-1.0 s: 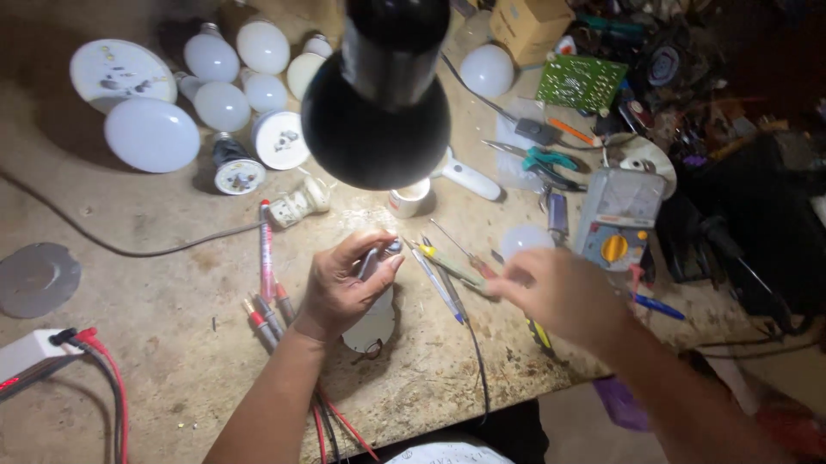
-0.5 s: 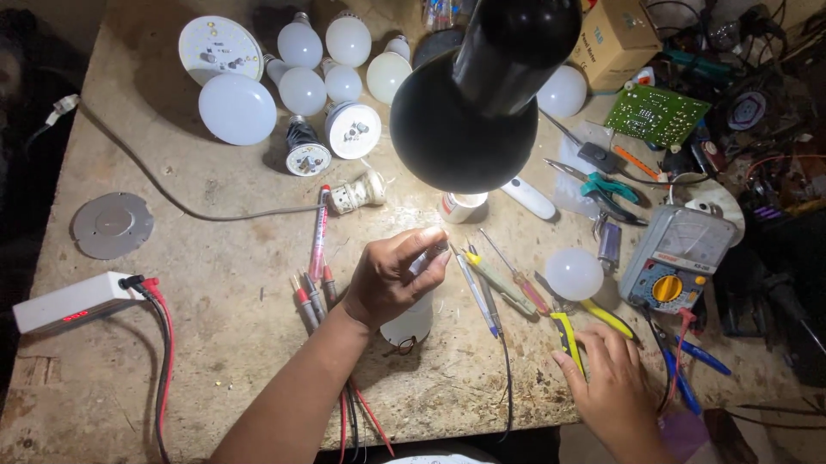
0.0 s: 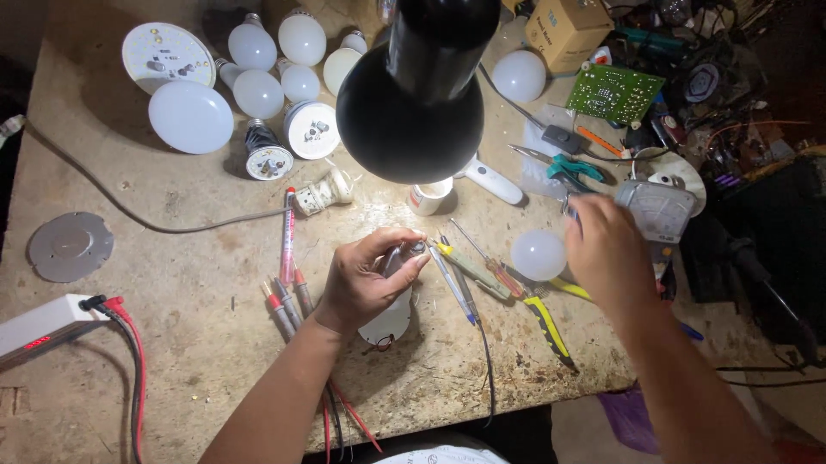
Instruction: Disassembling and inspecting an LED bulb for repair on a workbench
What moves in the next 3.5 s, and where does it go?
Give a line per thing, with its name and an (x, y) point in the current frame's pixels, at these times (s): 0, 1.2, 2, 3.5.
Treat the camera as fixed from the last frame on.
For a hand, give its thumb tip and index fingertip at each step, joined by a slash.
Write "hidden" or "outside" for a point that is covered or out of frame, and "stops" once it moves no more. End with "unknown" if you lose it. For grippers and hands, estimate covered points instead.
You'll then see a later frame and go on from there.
white LED bulb body with metal screw base: (390, 296) (377, 303) (374, 302) (388, 299)
left hand: (424, 264)/(421, 239) (421, 274)/(419, 249) (417, 275)/(415, 242) (425, 263)/(422, 256)
right hand: (572, 221)/(573, 199) (457, 293)/(442, 252) (455, 287)/(443, 247) (451, 284)/(439, 240)

